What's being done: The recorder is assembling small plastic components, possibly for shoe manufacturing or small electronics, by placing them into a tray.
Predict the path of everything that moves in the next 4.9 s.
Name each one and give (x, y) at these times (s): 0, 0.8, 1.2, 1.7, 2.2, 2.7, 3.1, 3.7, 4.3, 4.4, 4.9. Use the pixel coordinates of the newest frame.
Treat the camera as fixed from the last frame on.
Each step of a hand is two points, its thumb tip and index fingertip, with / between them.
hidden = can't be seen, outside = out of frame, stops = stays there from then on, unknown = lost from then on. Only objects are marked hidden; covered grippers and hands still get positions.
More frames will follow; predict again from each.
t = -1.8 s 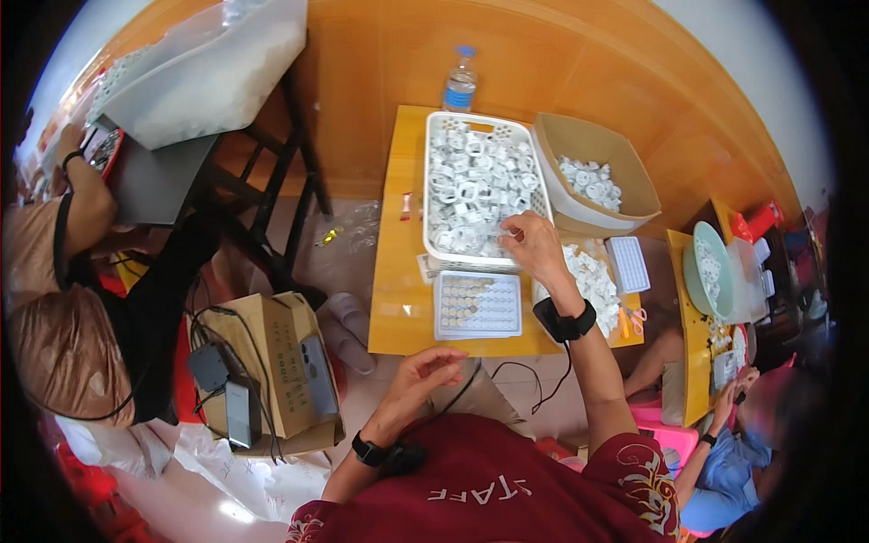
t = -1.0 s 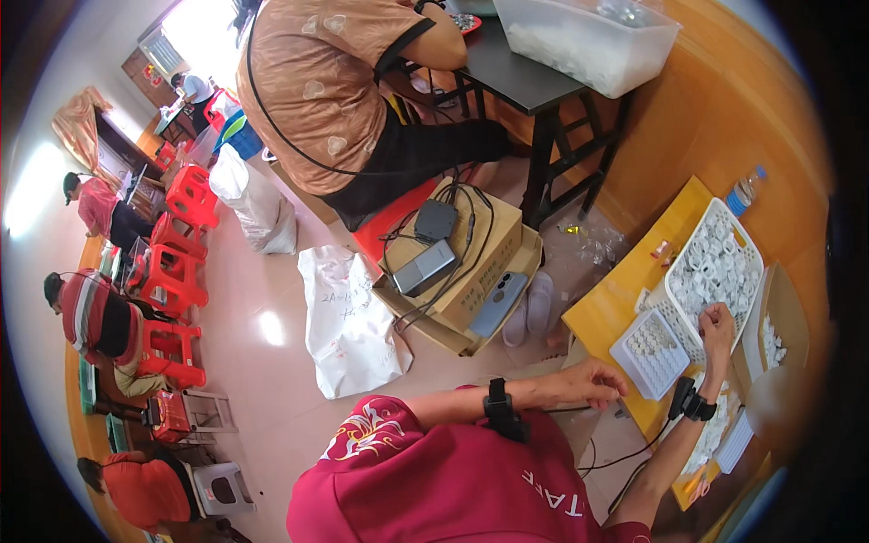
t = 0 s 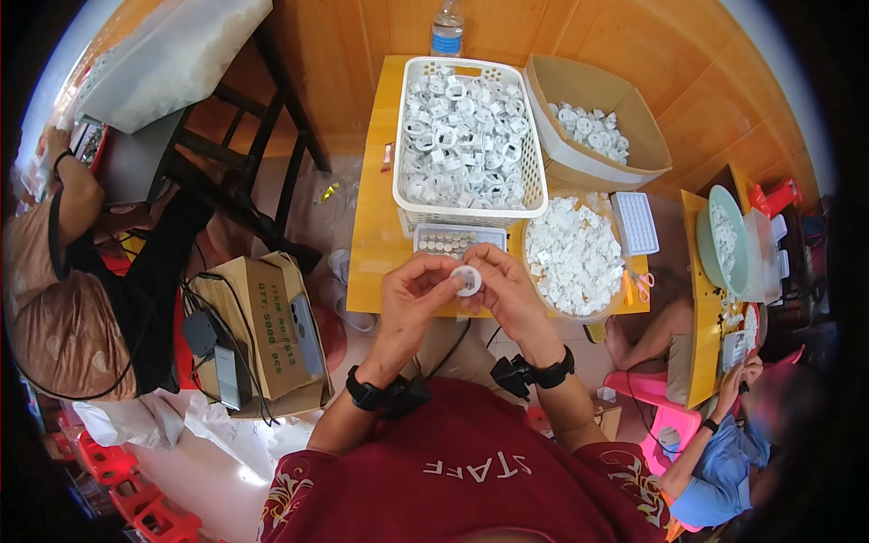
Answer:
white plastic ring-light housing: (466, 281) (433, 318) (427, 316) (428, 314) (427, 312) (429, 313) (430, 315) (432, 319) (431, 317) stops
silver button battery: hidden hidden hidden hidden (450, 269) (432, 312) hidden hidden hidden hidden hidden
left hand: (459, 278)/(461, 261) (419, 319)/(430, 300) (407, 312)/(422, 299) (410, 312)/(425, 299) (406, 309)/(423, 297) (413, 308)/(428, 297) unknown
right hand: (478, 256)/(463, 265) (456, 294)/(456, 288) (462, 271)/(461, 267) (458, 267)/(458, 261) (459, 269)/(459, 261) (446, 312)/(444, 299) (445, 316)/(440, 307) (444, 321)/(440, 314) (448, 326)/(440, 315) (447, 324)/(441, 310) (454, 274)/(451, 266)

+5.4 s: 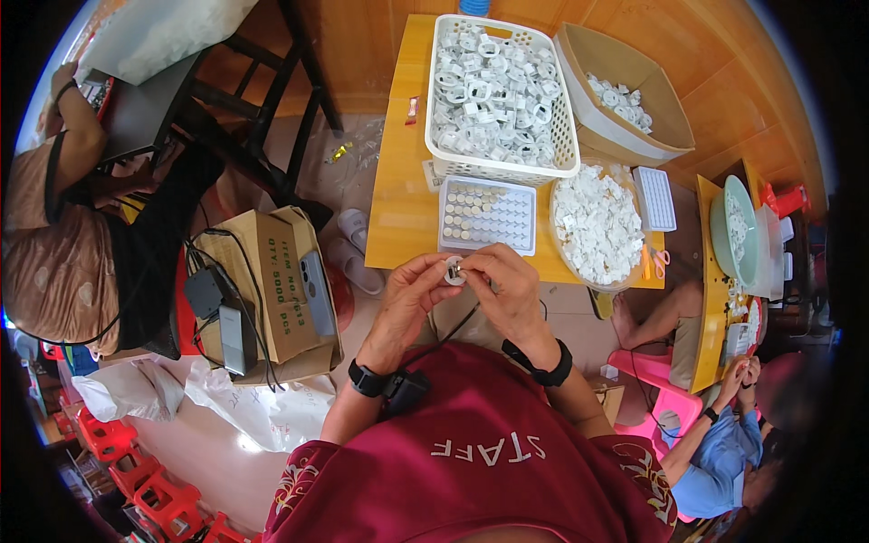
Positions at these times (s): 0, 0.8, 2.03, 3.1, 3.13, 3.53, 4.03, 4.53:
white plastic ring-light housing: (455, 271) (460, 273) (475, 273) (475, 279) (475, 279) (476, 282) (477, 285) (476, 291)
small white plastic cover: hidden hidden hidden hidden hidden (569, 231) (482, 280) (476, 292)
left hand: (439, 264)/(453, 255) (447, 266)/(461, 259) (463, 267)/(477, 260) (460, 269)/(473, 264) (460, 269)/(473, 264) (461, 272)/(474, 266) (464, 274)/(479, 267) (466, 277)/(481, 272)
right hand: (471, 273)/(469, 262) (472, 276)/(474, 268) (484, 272)/(491, 261) (564, 238)/(563, 230) (564, 238)/(563, 231) (570, 236)/(573, 230) (498, 285)/(492, 276) (492, 288)/(487, 281)

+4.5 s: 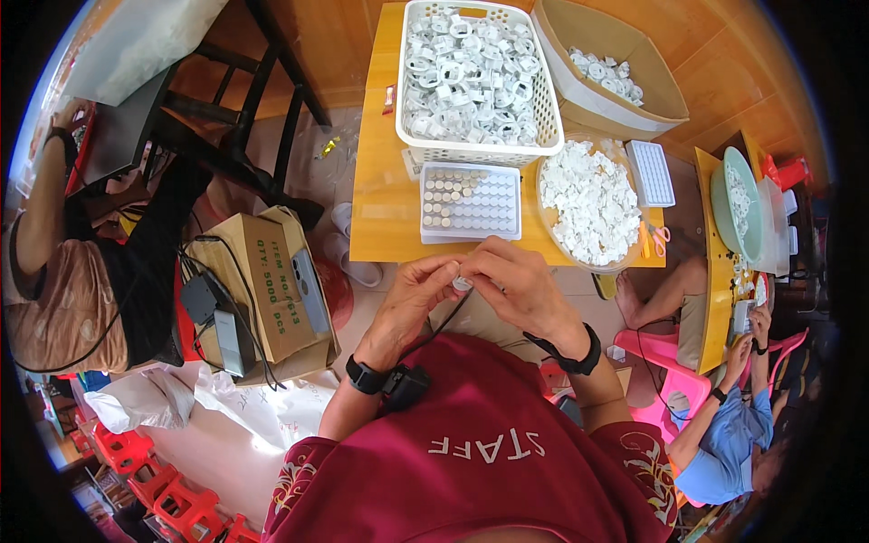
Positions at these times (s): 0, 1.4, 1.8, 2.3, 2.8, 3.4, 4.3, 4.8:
white plastic ring-light housing: (462, 280) (478, 248) (461, 246) (439, 250) (438, 249) (429, 247) (441, 258) (446, 256)
left hand: (451, 266)/(467, 259) (470, 249)/(472, 242) (452, 251)/(451, 241) (431, 253)/(429, 243) (428, 249)/(431, 239) (426, 259)/(421, 232) (438, 271)/(438, 245) (442, 271)/(438, 241)
right hand: (478, 276)/(471, 269) (483, 253)/(488, 247) (462, 242)/(469, 243) (445, 243)/(449, 240) (439, 254)/(444, 244) (440, 249)/(438, 236) (458, 261)/(450, 243) (457, 267)/(453, 245)

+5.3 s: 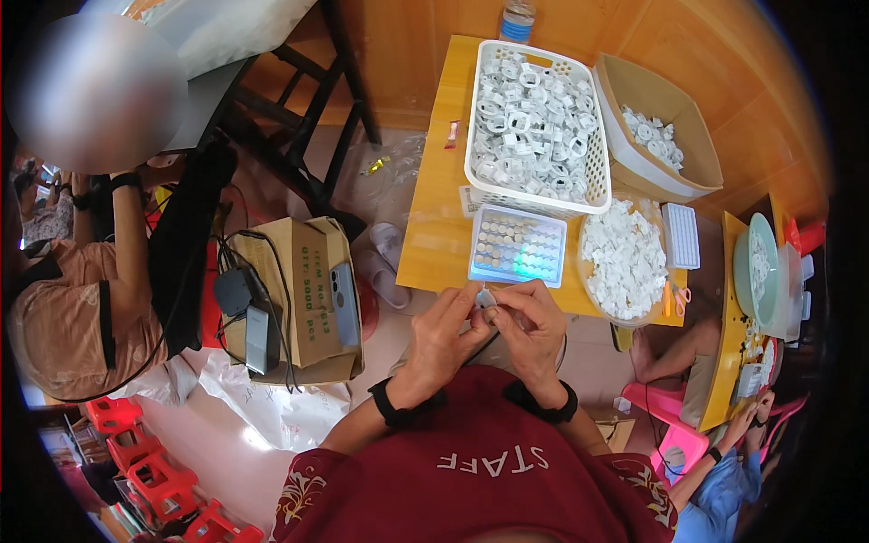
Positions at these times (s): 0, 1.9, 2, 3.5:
white plastic ring-light housing: (485, 299) (488, 295) (486, 293) (529, 256)
left hand: (474, 313)/(479, 282) (477, 307)/(482, 282) (476, 305)/(479, 282) (516, 266)/(522, 240)
right hand: (492, 313)/(494, 292) (499, 308)/(504, 292) (497, 307)/(501, 292) (536, 269)/(545, 260)

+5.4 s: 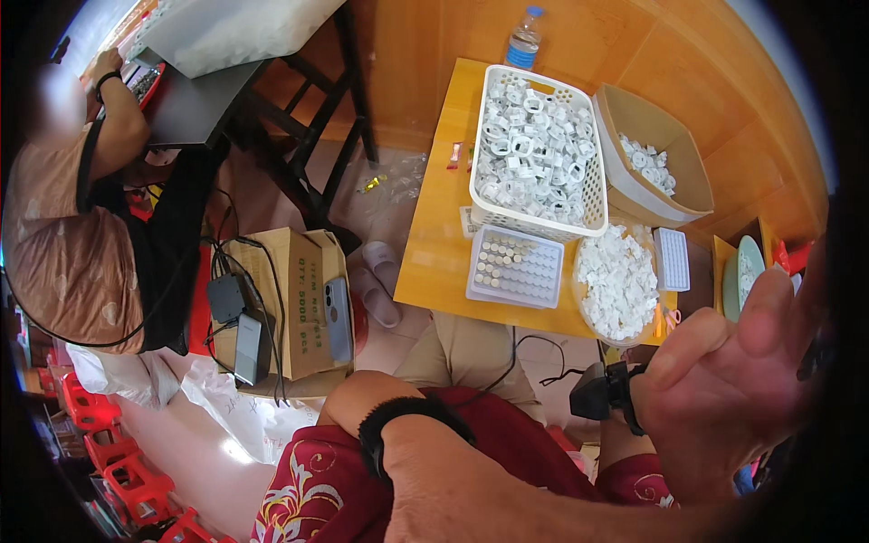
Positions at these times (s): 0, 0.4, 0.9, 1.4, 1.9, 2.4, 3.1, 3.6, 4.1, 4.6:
white plastic ring-light housing: hidden hidden hidden hidden hidden hidden (555, 199) (558, 195) (503, 307) (483, 323)
left hand: outside/(592, 534) (410, 542)/outside (190, 481)/(231, 509) (424, 295)/(439, 283) (425, 297)/(440, 290) (425, 295)/(438, 292) (420, 296)/(434, 293) (422, 299)/(435, 298) (472, 296)/(486, 282) (469, 317)/(482, 307)

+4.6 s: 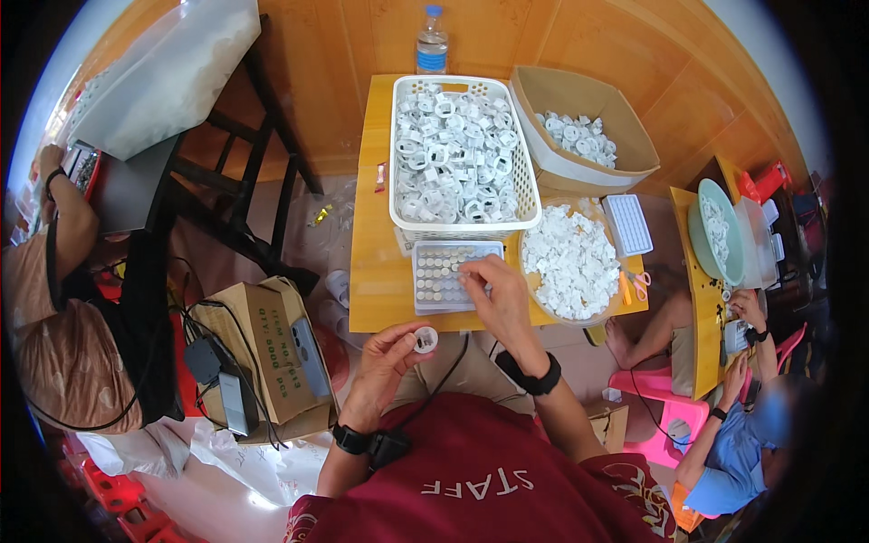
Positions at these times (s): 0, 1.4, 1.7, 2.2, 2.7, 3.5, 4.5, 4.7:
silver button battery: hidden hidden hidden hidden hidden (439, 290) (426, 329) (428, 334)
left hand: (409, 337)/(422, 323) (411, 327)/(423, 316) (412, 327)/(422, 316) (413, 326)/(425, 316) (415, 325)/(428, 317) (398, 322)/(412, 314) (413, 325)/(424, 316) (417, 326)/(429, 317)
right hand: (462, 285)/(463, 278) (437, 336)/(431, 328) (436, 333)/(431, 326) (438, 332)/(438, 326) (442, 336)/(440, 327) (448, 299)/(452, 294) (441, 336)/(436, 325) (441, 333)/(438, 323)

